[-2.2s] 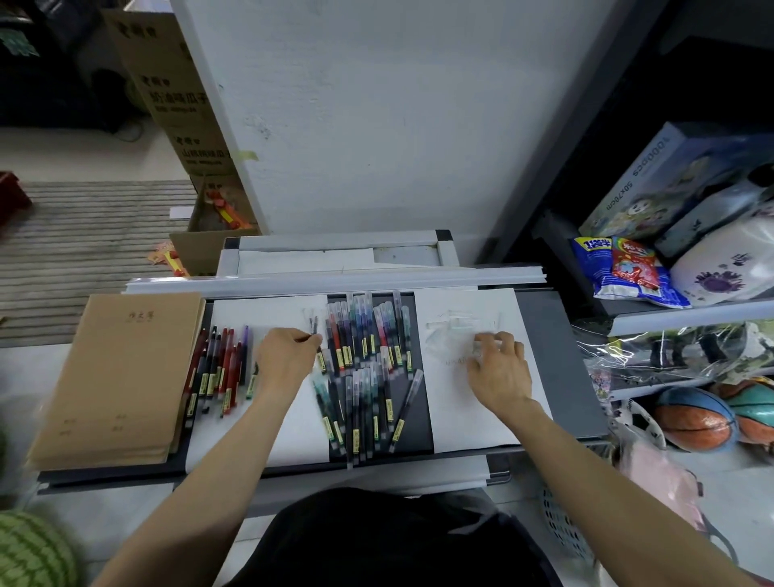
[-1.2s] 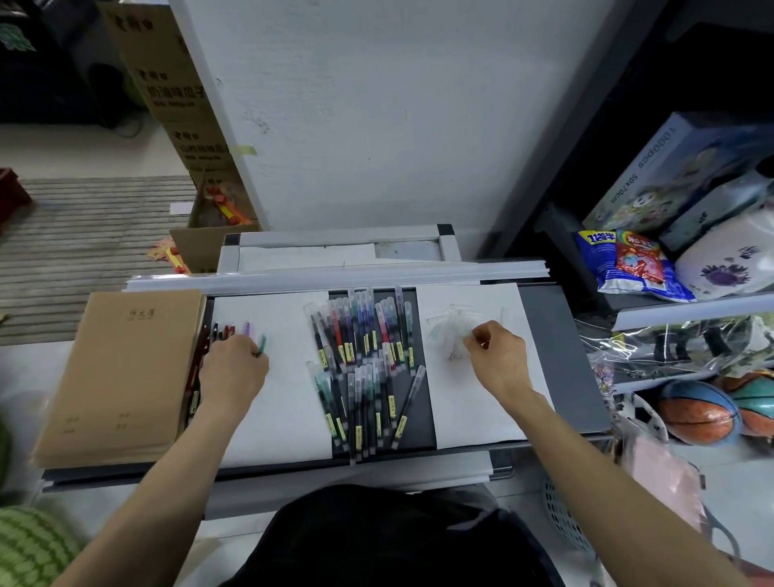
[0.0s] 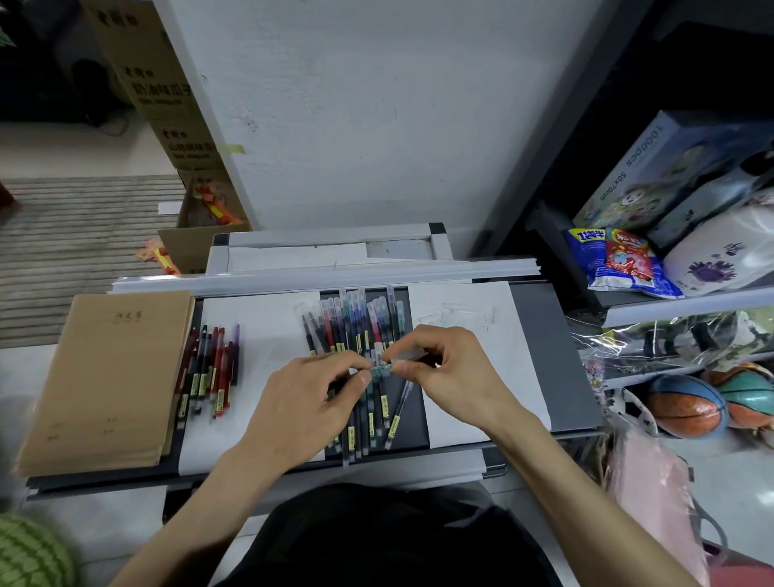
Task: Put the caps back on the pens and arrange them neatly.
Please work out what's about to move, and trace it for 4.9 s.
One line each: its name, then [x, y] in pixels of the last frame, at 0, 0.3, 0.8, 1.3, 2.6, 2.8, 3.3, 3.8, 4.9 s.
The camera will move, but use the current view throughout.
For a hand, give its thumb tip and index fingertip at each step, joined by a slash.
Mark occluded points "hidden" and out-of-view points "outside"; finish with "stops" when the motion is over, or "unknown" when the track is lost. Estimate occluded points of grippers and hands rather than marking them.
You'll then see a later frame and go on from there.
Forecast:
teal gel pen: [353, 374] [351, 374] [353, 376] [359, 376] [358, 327] [350, 328] hidden hidden hidden
purple gel pen: [236, 356] [236, 356] [236, 356] [236, 356] [236, 356] [236, 356] [233, 348] [278, 339] [295, 350]
clear pen cap: [394, 362] [395, 362] [397, 363] [412, 348] [360, 297] [350, 299] hidden hidden hidden
clear pen cap: hidden hidden hidden hidden hidden [452, 338] [451, 341] [403, 352] [360, 375]
left hand: [368, 374]/[373, 375] [365, 373]/[370, 373] [368, 374]/[373, 374] [368, 374]/[374, 380] [365, 311]/[352, 318] [355, 308]/[342, 295] [241, 355]/[227, 360] [297, 348]/[293, 368] [337, 382]/[331, 399]
right hand: [397, 364]/[387, 357] [400, 364]/[390, 358] [402, 366]/[392, 359] [415, 342]/[405, 335] [452, 348]/[454, 336] [460, 356]/[460, 338] [445, 341]/[446, 336] [407, 358]/[399, 343] [368, 367]/[362, 378]

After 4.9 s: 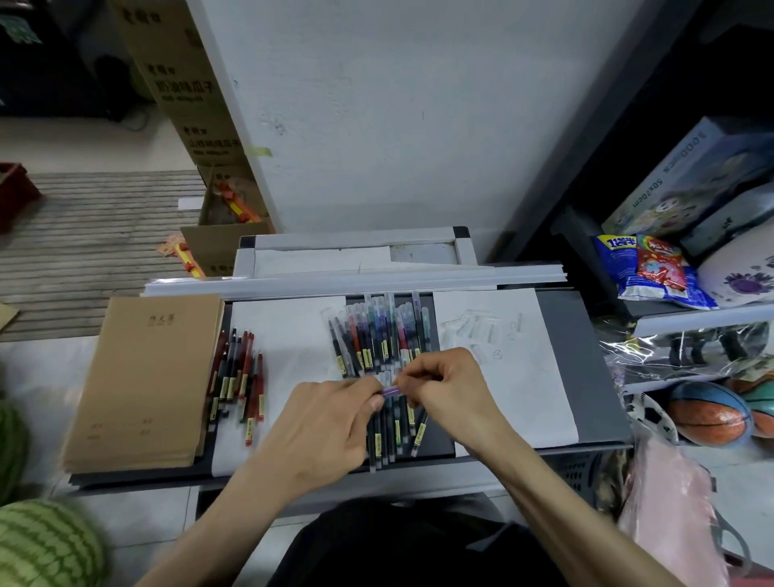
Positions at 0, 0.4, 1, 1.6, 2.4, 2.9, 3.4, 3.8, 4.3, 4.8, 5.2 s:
purple gel pen: [373, 395] [365, 350] [373, 325] hidden hidden hidden hidden hidden hidden hidden hidden
red gel pen: [260, 390] [260, 390] [260, 390] [269, 369] [307, 373] [459, 359] [487, 377] [450, 387] [389, 320] [390, 325] [383, 331]
clear pen cap: [395, 389] [381, 339] [372, 303] hidden hidden hidden hidden hidden hidden hidden hidden
clear pen cap: hidden hidden [482, 337] [452, 325] [437, 334] [457, 327] [466, 344] [437, 351] [372, 298] [371, 303] hidden
clear pen cap: hidden hidden hidden hidden hidden hidden hidden hidden hidden [484, 325] [457, 339]
left hand: [373, 396]/[367, 411] [360, 355]/[368, 358] [379, 334]/[367, 342] [278, 385]/[269, 390] [304, 384]/[300, 390] [429, 358]/[435, 388] [451, 375]/[460, 401] [426, 373]/[441, 392] [372, 306]/[378, 320] [375, 322]/[368, 324] [280, 369]/[278, 362]
right hand: [402, 379]/[397, 391] [425, 352]/[434, 339] [492, 351]/[486, 339] [457, 326]/[448, 323] [438, 338]/[428, 330] [460, 322]/[449, 317] [462, 345]/[451, 336] [451, 347]/[441, 339] [504, 336]/[499, 328] [485, 327]/[481, 319] [458, 334]/[454, 331]

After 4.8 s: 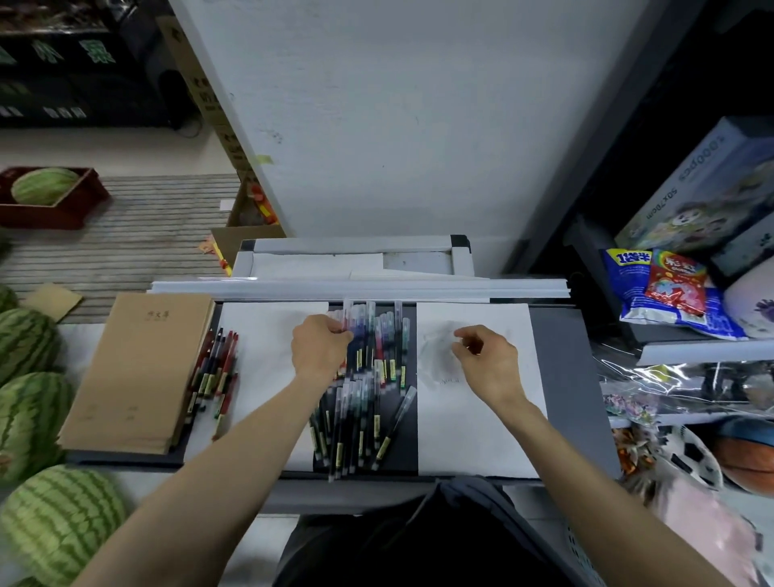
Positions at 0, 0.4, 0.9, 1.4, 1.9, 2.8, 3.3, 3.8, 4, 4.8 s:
red gel pen: [225, 407] [227, 404] [229, 401] [317, 381] [327, 386] [350, 379] [374, 379] [384, 342] [384, 351] [387, 357]
clear pen cap: [460, 341] [420, 355] [413, 360] [395, 356] [392, 357] [382, 373] [396, 370] [386, 326] stops
left hand: [349, 330]/[343, 332] [250, 370]/[250, 364] [237, 394]/[233, 415] [331, 378]/[335, 375] [345, 380]/[346, 377] [371, 376]/[373, 375] [386, 377]/[385, 383] [382, 340]/[371, 361] [384, 336]/[369, 353] [246, 379]/[240, 387]
right hand: [460, 343]/[458, 334] [422, 349]/[419, 346] [415, 359]/[407, 350] [385, 362]/[378, 356] [381, 361]/[376, 359] [384, 359]/[385, 380] [406, 351]/[411, 378] [490, 364]/[494, 347] [487, 359]/[488, 346] [469, 371]/[465, 353]

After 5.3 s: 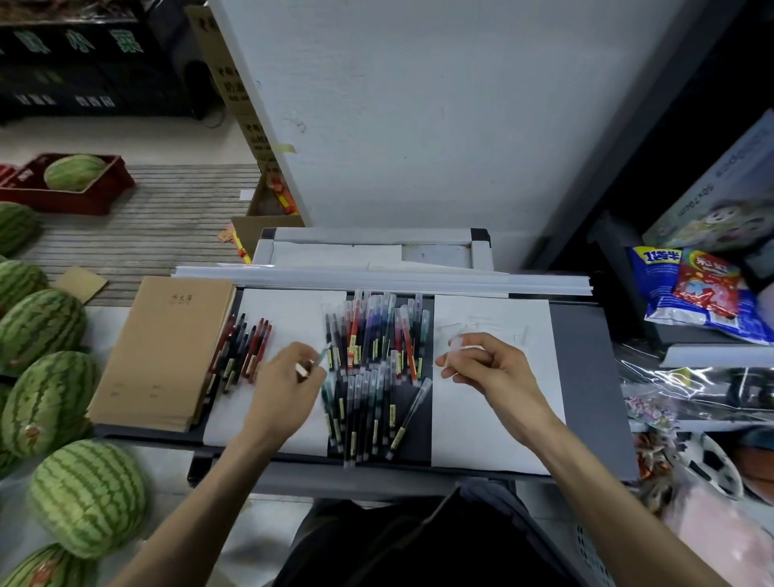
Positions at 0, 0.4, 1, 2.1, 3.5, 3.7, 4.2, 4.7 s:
green gel pen: [306, 368] [384, 384] [401, 385] [397, 358] hidden hidden hidden hidden
red gel pen: [258, 352] [258, 352] [258, 352] [258, 352] [319, 351] [360, 374] [359, 399] [376, 414]
clear pen cap: [457, 345] [438, 342] [425, 348] [400, 341] hidden hidden hidden hidden
clear pen cap: hidden hidden hidden [526, 337] [426, 356] [418, 361] [393, 386] [412, 401]
left hand: [318, 364]/[318, 361] [389, 374]/[402, 370] [406, 379]/[425, 396] [399, 360]/[389, 354] [326, 353]/[336, 348] [367, 372]/[372, 372] [377, 388]/[385, 383] [393, 402]/[398, 401]
right hand: [453, 361]/[451, 351] [449, 335]/[442, 332] [422, 352]/[431, 347] [524, 348]/[528, 338] [432, 361]/[422, 353] [425, 362]/[413, 357] [406, 383]/[395, 379] [423, 392]/[418, 405]

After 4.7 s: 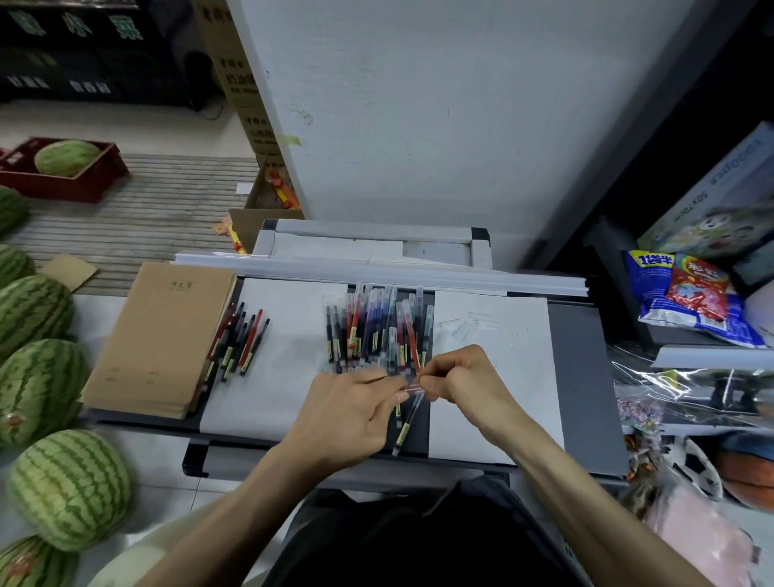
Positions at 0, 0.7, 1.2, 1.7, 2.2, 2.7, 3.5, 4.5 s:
red gel pen: [393, 390] [379, 338] stops
dark blue gel pen: [255, 347] [255, 347] [255, 347] [261, 337] [267, 328] [381, 357] [413, 378] [405, 355]
clear pen cap: [415, 390] [374, 322] [376, 322] [376, 322] [376, 322] hidden hidden hidden
clear pen cap: hidden hidden [476, 334] [486, 347] [453, 338] [442, 354] [429, 378] [401, 341]
left hand: [397, 389]/[402, 389] [365, 346]/[360, 360] [367, 334]/[357, 349] [251, 344]/[250, 344] [268, 335]/[267, 342] [392, 360]/[396, 353] [415, 389]/[417, 387] [411, 367]/[391, 346]
right hand: [425, 382]/[421, 393] [477, 339]/[478, 327] [480, 338]/[482, 338] [481, 352]/[482, 346] [456, 341]/[449, 339] [436, 355]/[426, 354] [435, 370]/[437, 395] [465, 330]/[465, 326]

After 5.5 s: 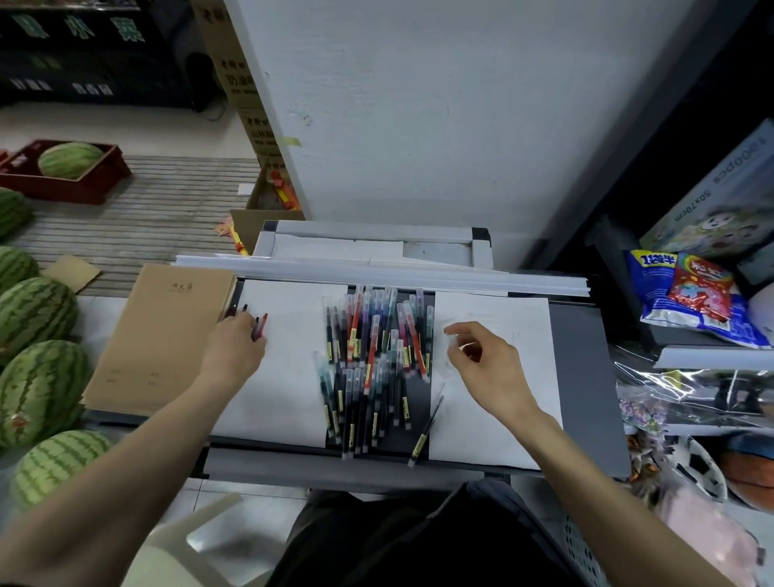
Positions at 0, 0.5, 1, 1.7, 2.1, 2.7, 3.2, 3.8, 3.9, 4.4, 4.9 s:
red gel pen: [258, 333] [256, 328] [375, 361] [409, 397] [378, 371] [384, 372] [381, 377] [381, 377] [381, 377] hidden hidden
black gel pen: hidden hidden [246, 349] [246, 349] [246, 349] [246, 349] [246, 349] [245, 341] [246, 343] [262, 357] [268, 382]
clear pen cap: [452, 340] [435, 346] [445, 347] [431, 396] [393, 359] [390, 345] hidden hidden hidden hidden hidden
clear pen cap: hidden hidden hidden hidden hidden hidden [450, 350] [404, 339] [392, 338] [354, 354] [323, 379]
left hand: [258, 339]/[252, 341] [258, 331]/[256, 329] [392, 357]/[400, 355] [418, 392]/[418, 390] [381, 364]/[386, 363] [390, 358]/[374, 379] [337, 354]/[332, 361] [242, 355]/[242, 354] [250, 354]/[248, 356] [286, 354]/[298, 362] [305, 384]/[319, 387]
right hand: [453, 344]/[445, 335] [435, 358]/[430, 338] [437, 349]/[428, 343] [446, 389]/[440, 401] [475, 363]/[478, 356] [451, 353]/[458, 337] [450, 357]/[455, 344] [402, 338]/[402, 338] [390, 339]/[389, 337] [347, 354]/[334, 348] [333, 383]/[321, 379]

